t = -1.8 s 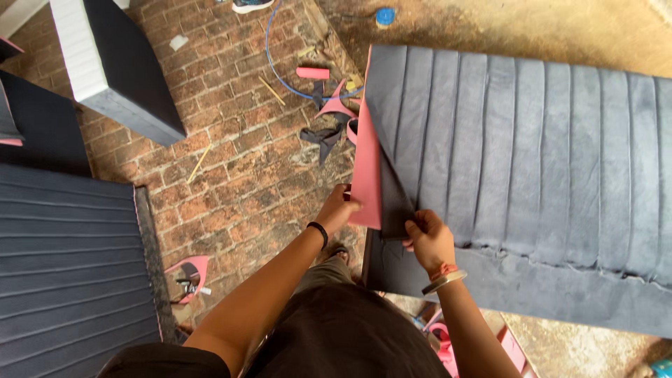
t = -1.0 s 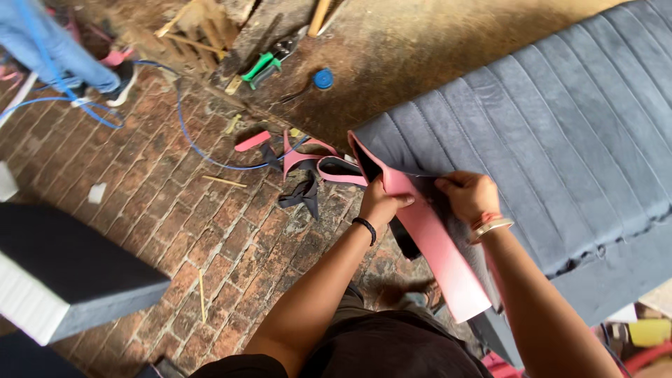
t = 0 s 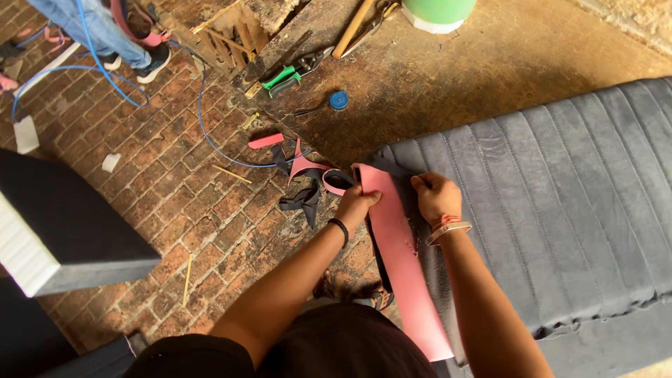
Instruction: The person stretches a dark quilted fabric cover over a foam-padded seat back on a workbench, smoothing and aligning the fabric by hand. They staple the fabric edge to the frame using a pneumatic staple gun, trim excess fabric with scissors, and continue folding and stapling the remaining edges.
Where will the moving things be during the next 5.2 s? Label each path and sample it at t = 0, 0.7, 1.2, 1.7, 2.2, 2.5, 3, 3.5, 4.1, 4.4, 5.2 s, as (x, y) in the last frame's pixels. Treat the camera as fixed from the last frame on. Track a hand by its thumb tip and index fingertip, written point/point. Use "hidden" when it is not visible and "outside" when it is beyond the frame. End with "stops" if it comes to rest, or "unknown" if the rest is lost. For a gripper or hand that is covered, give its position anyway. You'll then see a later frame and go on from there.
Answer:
dark quilted padded seat back: (546, 220) (571, 261) (608, 294) (567, 297) (552, 271) (519, 235) (557, 78) outside outside outside (635, 194)
pink foam strip with dark backing: (391, 231) (365, 206) (372, 203) (372, 203) (387, 285) (388, 301) (588, 298) outside outside outside outside
left hand: (377, 190)/(376, 188) (365, 187)/(374, 180) (414, 173)/(417, 175) (387, 192)/(401, 190) (429, 165)/(421, 174) (400, 161)/(399, 171) (536, 196)/(573, 135) outside outside outside (535, 341)/(549, 312)
right hand: (413, 178)/(418, 177) (381, 206)/(395, 194) (432, 183)/(438, 192) (425, 233)/(439, 227) outside outside (595, 295)/(548, 273) outside outside outside outside

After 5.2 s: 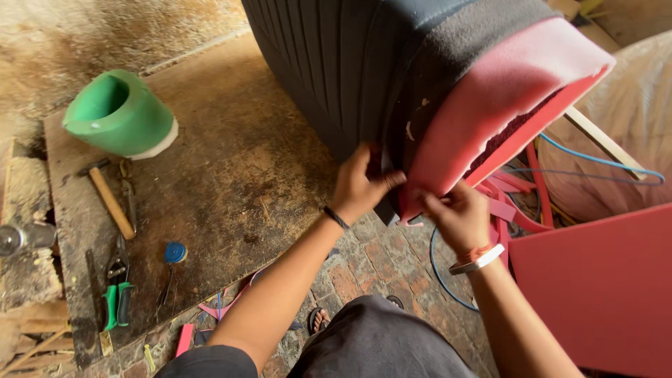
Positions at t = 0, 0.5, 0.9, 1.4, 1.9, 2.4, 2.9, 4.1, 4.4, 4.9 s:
dark quilted padded seat back: (352, 73) (355, 84) (346, 20) outside (351, 119) stops
pink foam strip with dark backing: (504, 84) (513, 90) (513, 67) (488, 39) (466, 56) stops
large metal scissors: (128, 191) (128, 191) (128, 191) (128, 191) (128, 191) (128, 191) (128, 191) (163, 281) (241, 345) (394, 267)
left hand: (397, 175)/(381, 158) (377, 189)/(377, 185) (387, 128)/(389, 129) (361, 24)/(353, 35) (218, 242)/(216, 241) (132, 313)/(132, 310) (107, 317)/(110, 314) (161, 326)/(129, 312) (249, 326)/(235, 310) (411, 273)/(396, 275)
right hand: (424, 196)/(424, 183) (429, 206)/(430, 200) (423, 178)/(428, 164) (472, 90)/(458, 122) (248, 235)/(258, 243) (155, 283)/(163, 284) (164, 219)/(165, 220) (197, 265)/(201, 274) (252, 297)/(255, 319) (405, 307)/(389, 290)

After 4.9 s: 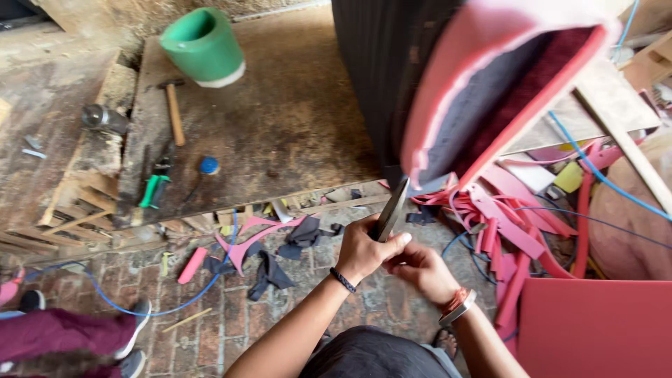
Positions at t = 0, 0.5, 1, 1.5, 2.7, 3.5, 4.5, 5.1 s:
pink foam strip with dark backing: (504, 21) (504, 21) (504, 21) (422, 107) (445, 76) outside outside outside
large metal scissors: (391, 215) (485, 198) (503, 201) (419, 195) (414, 164) (425, 119) (477, 38) outside
left hand: (406, 235)/(393, 236) (501, 204)/(483, 211) (447, 189)/(416, 181) (388, 192)/(380, 195) (403, 170)/(387, 174) (407, 122)/(390, 127) (433, 36)/(433, 53) (463, 27)/(457, 44)
right hand: (393, 273)/(384, 254) (468, 269)/(462, 262) (512, 244)/(500, 232) (435, 220)/(420, 212) (424, 192)/(403, 194) (434, 159)/(407, 162) (528, 42)/(500, 59) outside/(522, 10)

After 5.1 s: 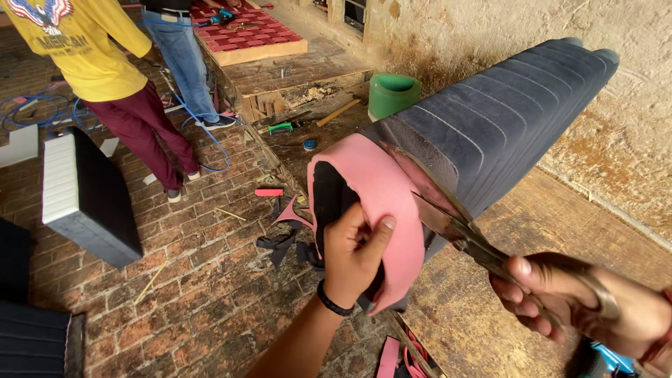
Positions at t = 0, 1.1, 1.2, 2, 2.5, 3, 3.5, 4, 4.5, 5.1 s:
pink foam strip with dark backing: (378, 189) (273, 158) (268, 143) (265, 105) (249, 121) (248, 148) (280, 183) (317, 219) (318, 215) (316, 222)
large metal scissors: (462, 231) (517, 119) (505, 78) (372, 111) (345, 133) (359, 141) (370, 315) (331, 284) (330, 263) (332, 253)
left hand: (390, 219)/(384, 226) (268, 138)/(276, 137) (262, 106)/(271, 109) (246, 48)/(260, 65) (221, 54)/(238, 60) (211, 99)/(224, 93) (237, 194)/(228, 185) (326, 247)/(316, 242) (324, 246)/(323, 243) (315, 250)/(312, 244)
right hand: (517, 262)/(529, 303) (522, 181)/(554, 164) (531, 134)/(547, 91) (401, 64)/(390, 54) (374, 87)/(367, 83) (394, 124)/(392, 117) (369, 366)/(386, 363) (324, 324)/(335, 319) (317, 291)/(327, 287) (318, 279)/(328, 282)

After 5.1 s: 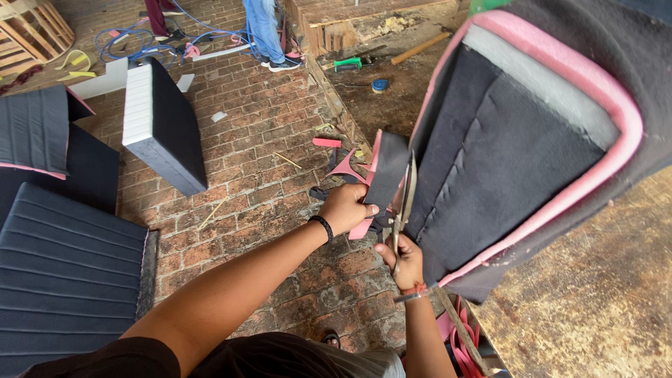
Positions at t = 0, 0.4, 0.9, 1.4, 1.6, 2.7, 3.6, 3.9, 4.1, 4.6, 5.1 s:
dark quilted padded seat back: (546, 131) (546, 131) (546, 131) (546, 131) (546, 131) (546, 131) (557, 24) (599, 22) (578, 17) (563, 37) (562, 26)
pink foam strip with dark backing: (383, 176) (383, 177) (367, 175) (328, 180) (312, 192) (260, 89) (268, 66) (273, 54) stops
large metal scissors: (400, 218) (406, 211) (417, 209) (407, 197) (379, 179) (397, 93) (377, 71) stops
left hand: (377, 210)/(374, 203) (368, 212)/(365, 203) (345, 200)/(343, 199) (320, 177)/(323, 178) (304, 163)/(308, 162) (253, 61)/(251, 60) (450, 92)/(513, 82) (490, 48)/(513, 63) (447, 96)/(428, 88) (441, 108)/(422, 94) (432, 96)/(443, 73)
right hand: (375, 245)/(386, 250) (386, 244)/(393, 249) (400, 253)/(409, 261) (392, 248)/(400, 262) (373, 223)/(378, 242) (386, 121)/(386, 121) (473, 280)/(548, 326) (526, 182)/(659, 179) (525, 169)/(606, 175) (506, 183)/(506, 205) (515, 192)/(514, 212)

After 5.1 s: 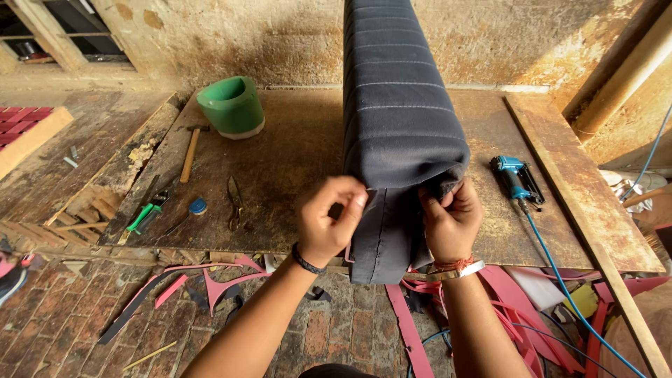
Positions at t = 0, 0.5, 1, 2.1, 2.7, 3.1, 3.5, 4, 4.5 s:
dark quilted padded seat back: (397, 121) (396, 119) (396, 123) (399, 128) (379, 138) (370, 116) (388, 126) (405, 110) (403, 123)
blue pneumatic staple gun: (516, 180) (516, 180) (516, 180) (516, 180) (517, 172) (482, 218) (474, 290) (486, 267) (454, 271)
left hand: (369, 190)/(366, 176) (388, 181)/(400, 179) (441, 155)/(453, 113) (402, 221)/(440, 165) (351, 228)/(402, 160) (382, 195)/(415, 142) (421, 192)/(463, 137) (425, 194)/(479, 136) (384, 187)/(428, 145)
right hand: (425, 191)/(442, 199) (433, 215)/(415, 210) (429, 202)/(412, 220) (489, 219)/(502, 210) (481, 208)/(502, 192) (455, 230)/(456, 236) (434, 326)/(445, 302) (429, 263)/(436, 250) (404, 268)/(413, 267)

